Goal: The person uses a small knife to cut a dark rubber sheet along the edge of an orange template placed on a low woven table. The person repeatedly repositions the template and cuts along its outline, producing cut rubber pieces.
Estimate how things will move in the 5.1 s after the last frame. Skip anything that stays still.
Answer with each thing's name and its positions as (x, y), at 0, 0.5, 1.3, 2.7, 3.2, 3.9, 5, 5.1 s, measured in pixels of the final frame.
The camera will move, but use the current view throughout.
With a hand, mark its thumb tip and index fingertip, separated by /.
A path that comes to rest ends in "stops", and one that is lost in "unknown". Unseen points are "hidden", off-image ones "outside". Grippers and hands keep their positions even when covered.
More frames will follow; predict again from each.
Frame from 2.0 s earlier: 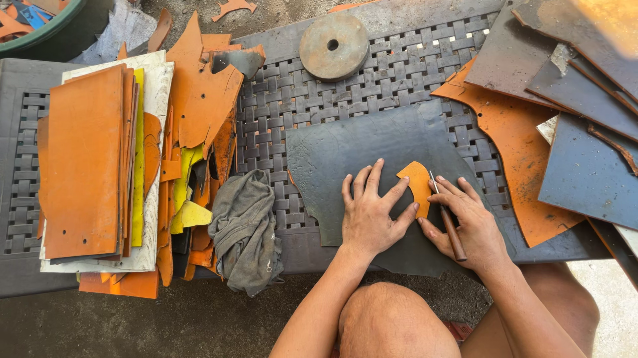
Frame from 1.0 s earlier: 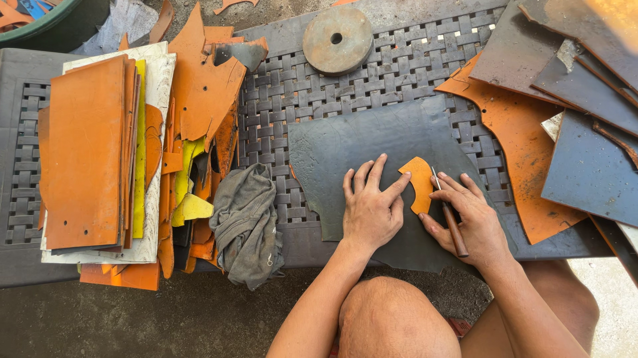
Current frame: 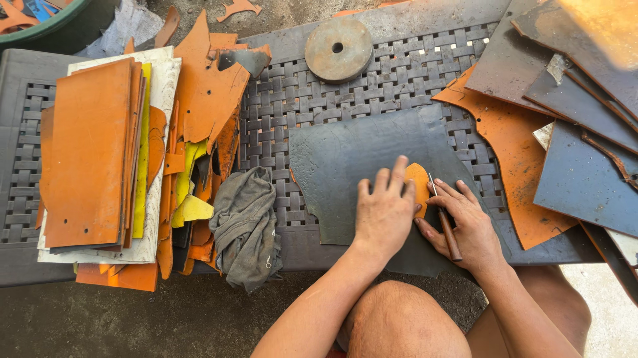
small curved orange template: (419, 185) (420, 186) (419, 186) hidden hidden (419, 201) (422, 204) (421, 207)
small knife with wooden handle: (446, 223) (475, 139) (475, 153) (429, 270) (440, 263) (423, 152) (398, 167) (387, 184)
left hand: (411, 205)/(410, 182) (407, 200)/(414, 181) (404, 200)/(415, 180) (427, 197)/(430, 198) (427, 202)/(432, 199) (442, 214)/(438, 213) (434, 216)/(428, 208) (436, 213)/(428, 205)
right hand: (421, 222)/(431, 201) (453, 122)/(433, 147) (450, 138)/(439, 159) (407, 241)/(415, 233) (419, 242)/(423, 232) (390, 164)/(410, 183) (388, 184)/(406, 184) (386, 186)/(401, 186)

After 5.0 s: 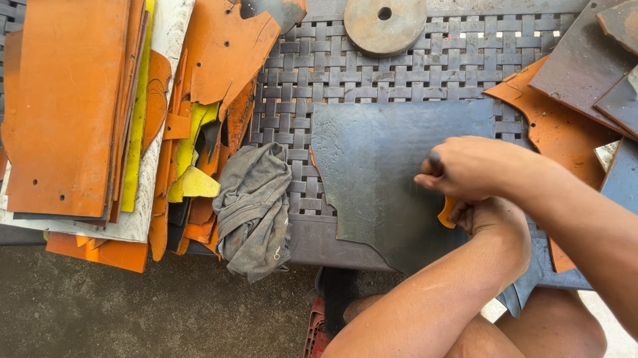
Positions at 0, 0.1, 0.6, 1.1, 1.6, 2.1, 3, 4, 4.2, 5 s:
small curved orange template: (449, 209) (447, 212) (450, 195) (445, 193) (420, 212) (394, 213) (467, 182) (476, 165) stops
small knife with wooden handle: (436, 165) (419, 183) (475, 128) (487, 119) (495, 242) (494, 247) (507, 240) (492, 217) stops
dark rubber sheet: (415, 185) (415, 185) (415, 185) (415, 185) (415, 185) (402, 188) (408, 186) stops
left hand: (461, 223)/(455, 213) (463, 221)/(455, 211) (463, 222)/(450, 207) (469, 224)/(458, 212) (422, 253)/(410, 220) (378, 244)/(372, 222) (441, 195)/(444, 167) (456, 190)/(462, 154) (457, 189)/(463, 153) (442, 182)/(465, 152)
right hand: (422, 183)/(440, 185) (418, 185)/(433, 186) (441, 132)/(447, 149) (459, 129)/(477, 136) (478, 226)/(489, 220) (479, 235)/(492, 231) (478, 227)/(495, 203) (475, 201)/(482, 182) stops

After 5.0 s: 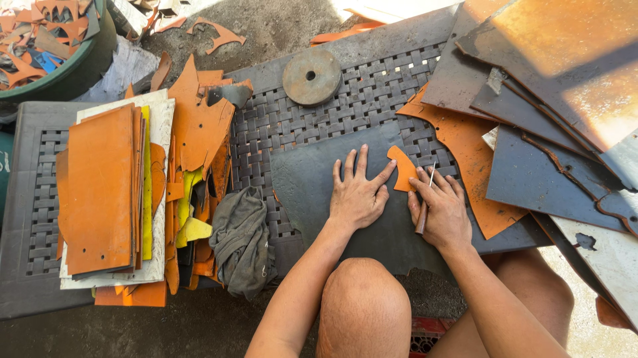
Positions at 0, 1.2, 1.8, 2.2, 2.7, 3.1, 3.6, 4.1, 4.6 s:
small curved orange template: (404, 167) (404, 168) (404, 170) (404, 163) (408, 167) (408, 166) (408, 165) (418, 183) (414, 184)
small knife with wooden handle: (425, 204) (426, 204) (426, 205) (424, 205) (444, 124) (439, 133) (444, 205) (445, 210) (433, 214)
left hand: (384, 188)/(394, 161) (384, 188)/(395, 165) (386, 188)/(395, 164) (399, 183)/(402, 163) (403, 174)/(398, 161) (398, 179)/(402, 158) (402, 173)/(399, 167) (408, 168)/(409, 168) (414, 175)/(416, 168)
right hand: (411, 195)/(413, 181) (411, 196)/(414, 182) (410, 197)/(413, 184) (409, 199)/(410, 181) (421, 114)/(411, 136) (416, 124)/(409, 141) (426, 180)/(434, 193) (421, 190)/(415, 198) (411, 195)/(419, 204)

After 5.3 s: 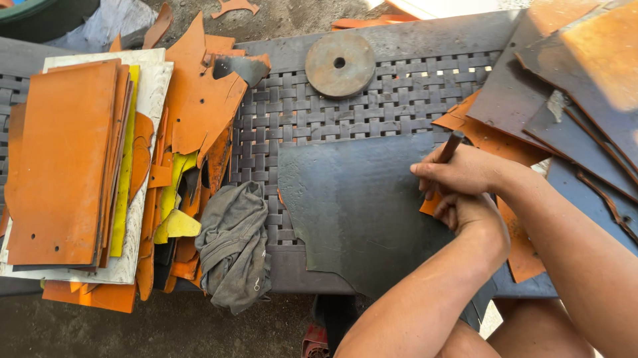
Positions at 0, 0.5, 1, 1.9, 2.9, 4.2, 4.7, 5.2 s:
small curved orange template: (431, 203) (434, 204) (435, 200) (430, 189) (327, 231) (319, 222) (304, 223) (304, 216)
small knife with wooden handle: (445, 157) (438, 164) (420, 171) (448, 119) (457, 294) (479, 285) (513, 307) (426, 261)
dark rubber sheet: (377, 214) (377, 214) (377, 214) (377, 214) (370, 211) (363, 206) (358, 212) (382, 200)
left hand: (458, 223)/(453, 218) (449, 215)/(448, 210) (454, 221)/(451, 220) (446, 224)/(441, 214) (341, 256)/(321, 229) (322, 241)/(303, 217) (297, 237)/(286, 237) (296, 227)/(303, 233)
right hand: (412, 167)/(424, 187) (407, 178)/(425, 195) (394, 171)/(410, 171) (421, 123)/(432, 144) (426, 298)/(446, 286) (443, 285)/(473, 271) (465, 305)/(464, 271) (393, 272)/(404, 231)

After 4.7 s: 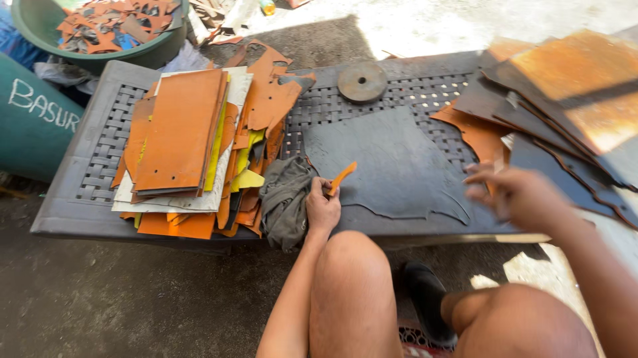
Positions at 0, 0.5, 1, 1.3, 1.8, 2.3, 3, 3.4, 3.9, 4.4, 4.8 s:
small curved orange template: (343, 176) (345, 168) (330, 181) (323, 187) (337, 189) (364, 193) (344, 184) stops
small knife with wooden handle: (497, 194) (436, 197) (428, 202) (414, 200) (410, 199) (399, 198) (373, 190) stops
dark rubber sheet: (384, 166) (401, 158) (397, 163) (385, 160) (382, 164) (379, 156) stops
left hand: (337, 188)/(329, 187) (339, 174)/(343, 183) (327, 192)/(330, 195) (327, 198)/(320, 190) (339, 200)/(329, 193) (354, 201)/(341, 191) (348, 197)/(339, 184) (350, 197)/(339, 183) (336, 206)/(337, 182) (334, 206)/(336, 182) (348, 199)/(335, 184)
right hand: (466, 198)/(463, 181) (412, 208)/(418, 180) (403, 209)/(415, 185) (396, 214)/(391, 189) (393, 198)/(393, 188) (382, 210)/(379, 186) (356, 202)/(356, 185) stops

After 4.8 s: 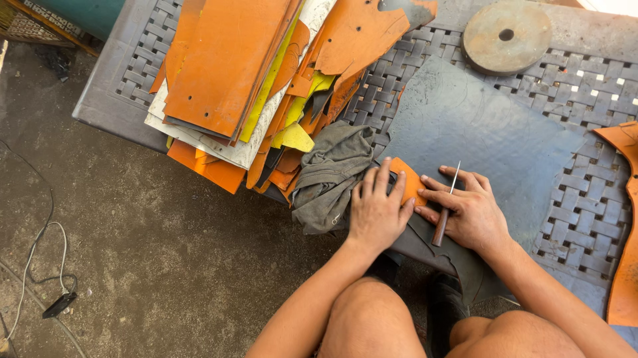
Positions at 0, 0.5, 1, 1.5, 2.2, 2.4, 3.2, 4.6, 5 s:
small curved orange template: (409, 180) (416, 182) (417, 181) (415, 180) (428, 203) (421, 195) (395, 166) (421, 206) (420, 197)
small knife with wooden handle: (446, 209) (487, 176) (450, 143) (450, 167) (468, 233) (460, 233) (514, 210) (403, 178) (411, 131)
left hand: (411, 201)/(401, 174) (416, 201)/(408, 178) (407, 201)/(403, 189) (409, 199)/(403, 196) (416, 189)/(416, 189) (416, 196)/(417, 191) (422, 195)/(422, 196) (458, 225)/(445, 217) (455, 229)/(442, 219)
right hand: (418, 213)/(424, 193) (472, 152)/(448, 152) (423, 135)/(417, 152) (424, 157)/(429, 169) (437, 215)/(429, 217) (427, 215)/(427, 220) (465, 189)/(481, 200) (378, 181)/(390, 173) (383, 144)/(402, 158)

